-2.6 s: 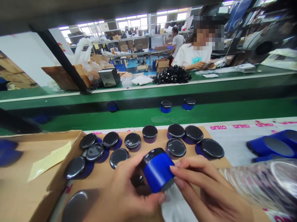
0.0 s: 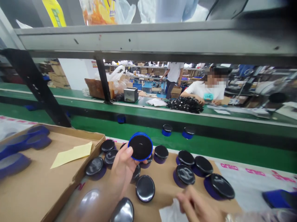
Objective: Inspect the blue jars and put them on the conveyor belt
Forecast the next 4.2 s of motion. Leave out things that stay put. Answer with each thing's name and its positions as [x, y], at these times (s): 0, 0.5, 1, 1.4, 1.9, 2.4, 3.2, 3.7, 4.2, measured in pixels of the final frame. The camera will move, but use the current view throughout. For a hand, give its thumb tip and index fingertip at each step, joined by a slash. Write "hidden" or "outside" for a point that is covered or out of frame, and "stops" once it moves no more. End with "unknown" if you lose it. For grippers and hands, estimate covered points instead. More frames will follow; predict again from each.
blue jar with black ON/OFF lid: [140, 147] [152, 175] [168, 200] [169, 201] [170, 204] [172, 198] [178, 221] [176, 221] [177, 210]
left hand: [135, 144]/[143, 144] [162, 180]/[158, 154] [175, 210]/[171, 177] [165, 199]/[174, 180] [173, 204]/[177, 182] [161, 194]/[171, 179] outside/[183, 188] outside/[185, 191] outside/[180, 181]

